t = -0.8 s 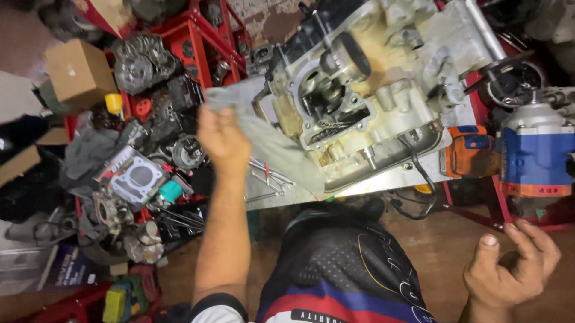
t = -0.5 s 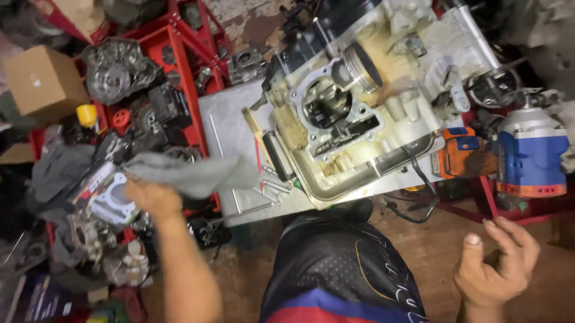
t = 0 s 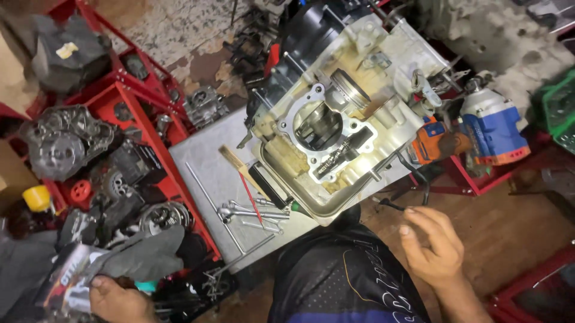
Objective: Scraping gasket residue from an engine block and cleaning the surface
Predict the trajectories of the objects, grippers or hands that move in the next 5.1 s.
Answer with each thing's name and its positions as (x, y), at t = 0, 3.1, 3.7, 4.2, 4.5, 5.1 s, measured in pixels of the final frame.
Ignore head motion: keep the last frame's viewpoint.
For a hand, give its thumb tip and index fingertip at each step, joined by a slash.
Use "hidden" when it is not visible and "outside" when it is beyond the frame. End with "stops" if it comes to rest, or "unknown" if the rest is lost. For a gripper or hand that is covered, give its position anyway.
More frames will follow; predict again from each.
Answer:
right hand: (405, 227)/(409, 215) outside outside outside outside outside

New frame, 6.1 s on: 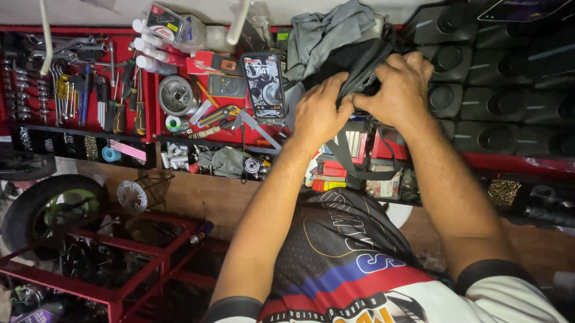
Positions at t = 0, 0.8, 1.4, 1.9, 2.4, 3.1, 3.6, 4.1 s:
left hand: (347, 100)/(344, 75) (279, 139)/(269, 118) (260, 130)/(251, 106) (258, 124)/(253, 100) (260, 121)/(256, 96) (262, 112)/(256, 88) (262, 117)/(259, 101) (285, 132)/(285, 116)
right hand: (353, 98)/(374, 75) (356, 100)/(374, 89) (366, 104)/(379, 87) (364, 108)/(379, 90) (361, 109)/(376, 87) (360, 107)/(375, 89) (361, 110)/(375, 92) (358, 113)/(368, 94)

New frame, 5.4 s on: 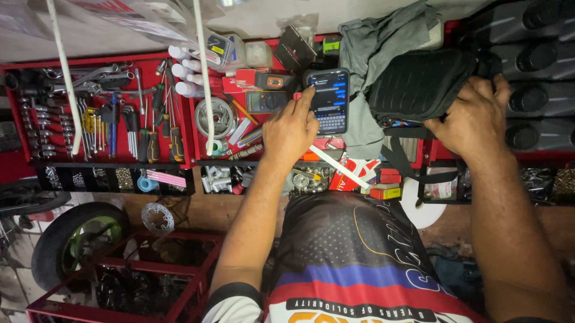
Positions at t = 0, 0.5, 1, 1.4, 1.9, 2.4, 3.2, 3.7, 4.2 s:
left hand: (306, 117)/(311, 88) (305, 116)/(311, 89) (304, 117)/(312, 90) (309, 122)/(317, 100) (318, 136)/(328, 111) (320, 139)/(326, 117) (314, 129)/(316, 104) (313, 114)/(312, 86) (309, 119)/(307, 93)

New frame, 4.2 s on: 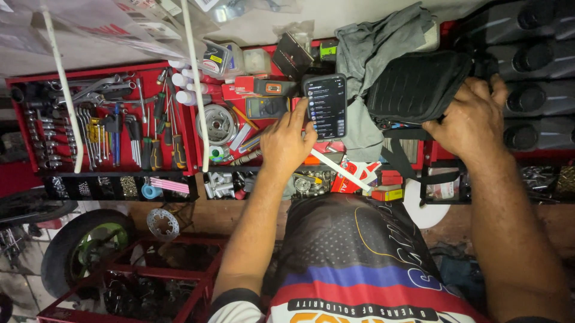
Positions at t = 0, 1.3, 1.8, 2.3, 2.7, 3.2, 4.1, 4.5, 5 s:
left hand: (307, 124)/(304, 99) (328, 155)/(321, 145) (329, 153)/(326, 135) (328, 153)/(328, 134) (330, 152)/(329, 133) (330, 153)/(329, 133) (330, 142)/(325, 115) (329, 140)/(326, 114) (317, 154)/(311, 130)
right hand: (427, 123)/(435, 101) (427, 122)/(437, 101) (427, 122)/(436, 101) (426, 123)/(434, 100) (426, 121)/(435, 100) (426, 122)/(436, 101) (426, 122)/(438, 102) (426, 121)/(437, 100) (435, 124)/(446, 107)

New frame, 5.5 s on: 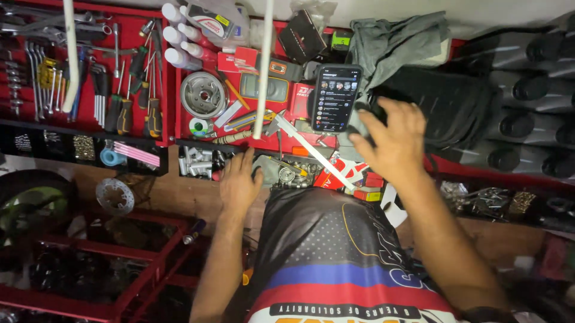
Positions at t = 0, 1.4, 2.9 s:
left hand: (260, 170)/(252, 148) (267, 178)/(263, 164) (266, 175)/(263, 168)
right hand: (355, 134)/(364, 113) (331, 130)/(344, 98) (344, 147)/(344, 133)

